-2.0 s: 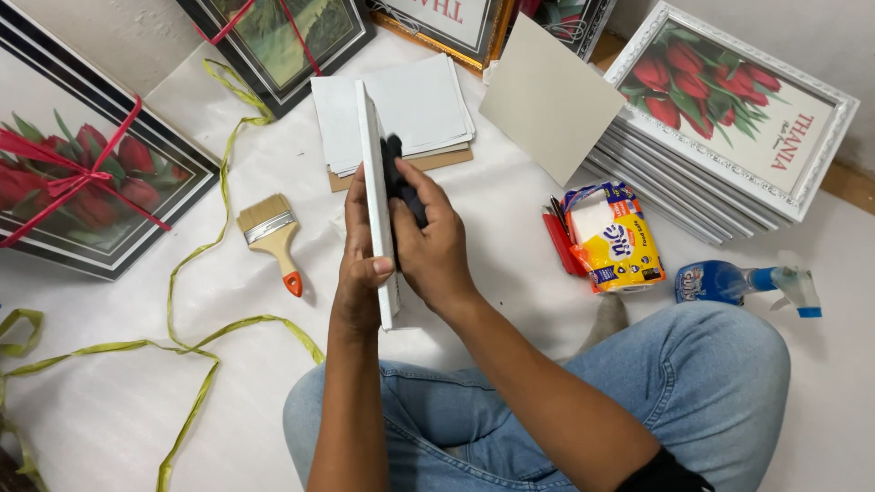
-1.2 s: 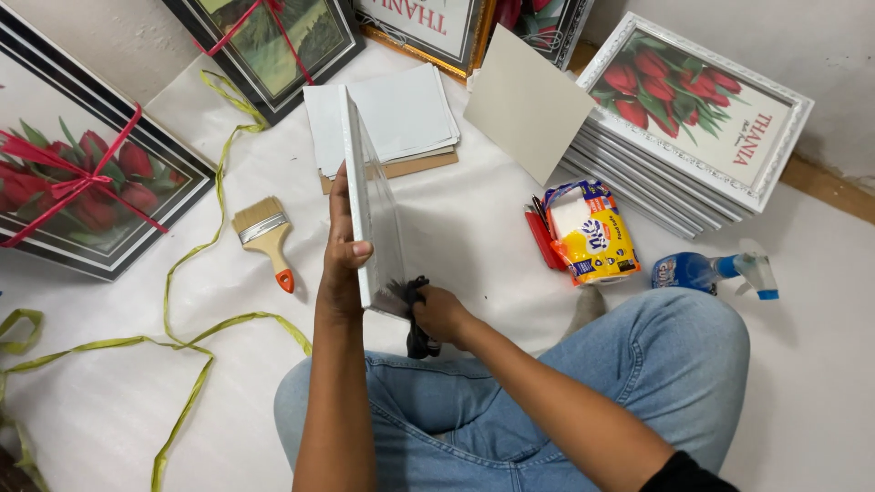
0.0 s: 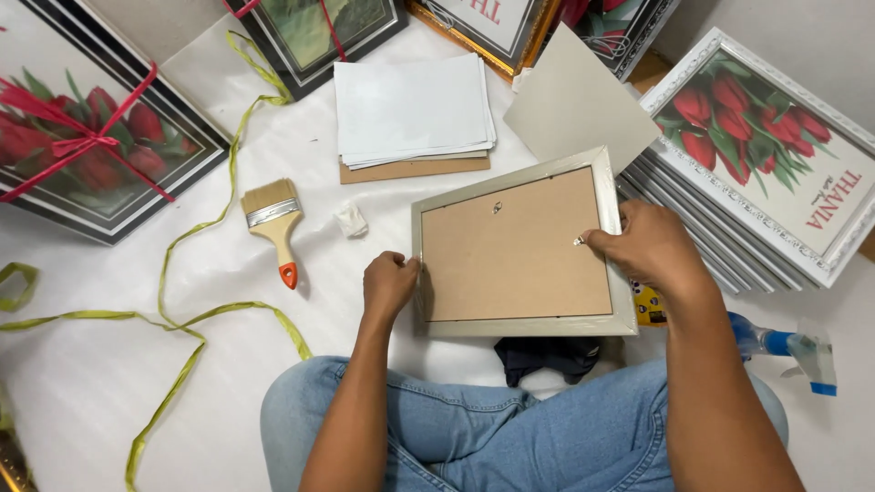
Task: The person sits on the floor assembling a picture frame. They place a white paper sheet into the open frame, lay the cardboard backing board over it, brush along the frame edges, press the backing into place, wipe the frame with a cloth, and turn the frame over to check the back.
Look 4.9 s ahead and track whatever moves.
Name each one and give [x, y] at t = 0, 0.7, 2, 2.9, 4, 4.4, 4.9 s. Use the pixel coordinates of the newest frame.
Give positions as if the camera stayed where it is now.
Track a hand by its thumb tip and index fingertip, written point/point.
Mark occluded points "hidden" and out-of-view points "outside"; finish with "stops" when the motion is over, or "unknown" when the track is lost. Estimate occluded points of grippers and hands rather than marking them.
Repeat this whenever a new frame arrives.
silver-white picture frame with brown backing: [517, 251] [511, 244] [512, 245] [489, 217] [457, 262] [458, 261] [451, 249]
left hand: [415, 264]/[402, 264] [413, 265]/[413, 276] [418, 263]/[408, 270] [373, 227]/[371, 224] [367, 274]/[361, 275] [353, 251]/[331, 221] [331, 237]/[281, 224]
right hand: [601, 240]/[618, 226] [600, 234]/[603, 215] [585, 212]/[600, 222] [599, 204]/[598, 187] [530, 248]/[547, 237] [527, 250]/[548, 237] [529, 247]/[538, 242]

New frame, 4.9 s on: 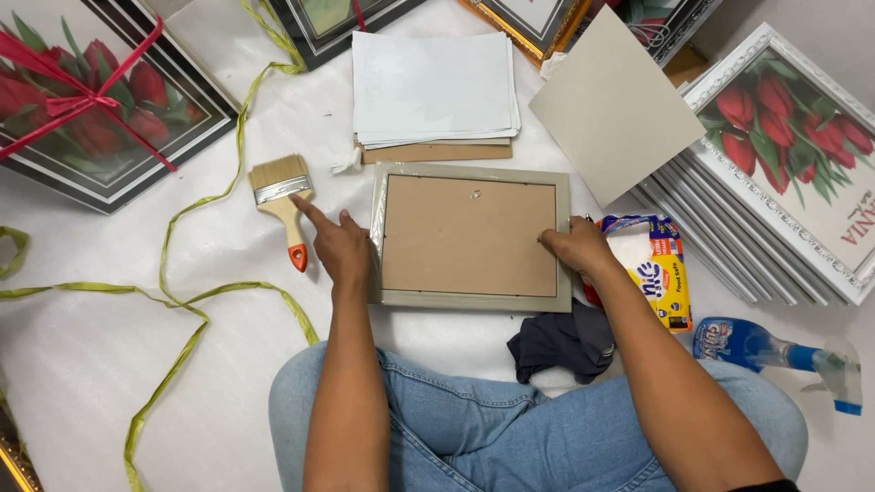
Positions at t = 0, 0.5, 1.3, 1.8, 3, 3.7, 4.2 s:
wooden paintbrush with orange tip: [284, 202] [289, 200] [464, 228] [494, 235] [463, 230] [459, 210] [498, 303]
left hand: [344, 215]/[293, 197] [302, 225]/[287, 229] [463, 224]/[450, 227] [360, 216]/[359, 210] [366, 234]/[361, 241] [375, 234]/[358, 242] [379, 236]/[365, 248]
right hand: [551, 240]/[558, 235] [545, 242]/[555, 230] [472, 255]/[495, 188] [477, 239]/[498, 231] [458, 242]/[456, 220] [461, 215]/[457, 195] [503, 316]/[490, 302]

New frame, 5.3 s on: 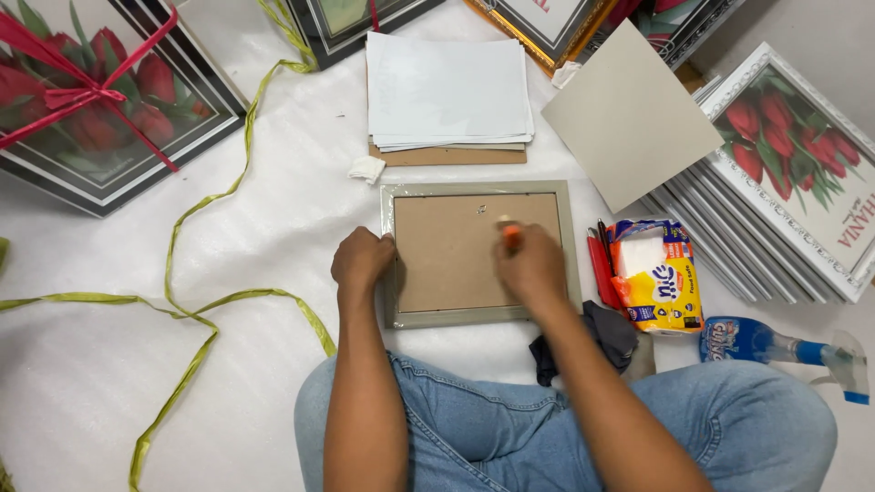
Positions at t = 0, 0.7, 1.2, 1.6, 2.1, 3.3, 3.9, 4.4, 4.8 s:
wooden paintbrush with orange tip: [507, 234] [617, 192] [637, 279] [620, 289] stops
left hand: [388, 241]/[378, 254] [391, 225]/[378, 253] [402, 242]/[376, 251] [396, 250]/[375, 259] [392, 248]/[372, 250] [281, 256]/[241, 240] [271, 289]/[191, 273] [328, 292]/[275, 276] [409, 261]/[380, 262]
right hand: [496, 243]/[510, 238] [609, 199]/[612, 180] [622, 276]/[636, 260] [569, 255]/[587, 263] [550, 263]/[567, 271] [551, 261]/[566, 256] [555, 259]/[566, 264] stops

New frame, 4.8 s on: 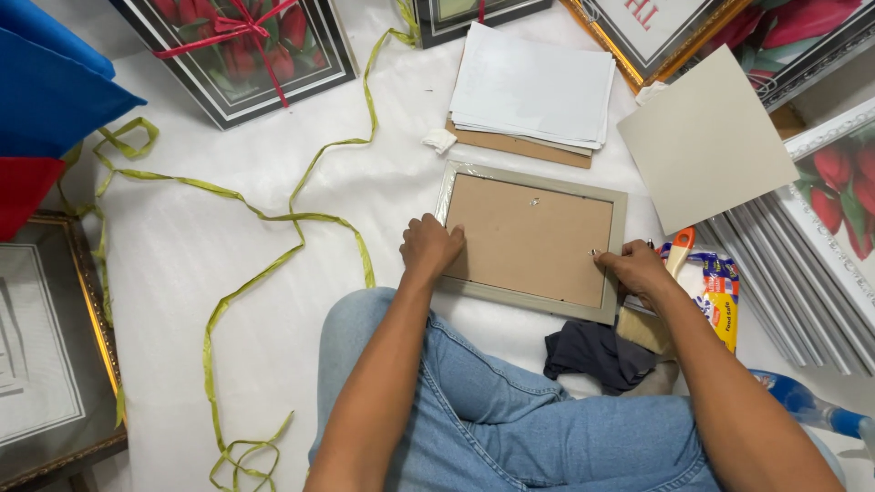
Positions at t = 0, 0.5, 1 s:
silver-white picture frame with brown backing: [528, 241] [533, 229] [356, 169]
left hand: [460, 230]/[433, 226] [452, 211]/[434, 218] [259, 245]/[259, 237]
right hand: [604, 264]/[612, 272] [610, 246]/[626, 241] [459, 150]/[478, 112]

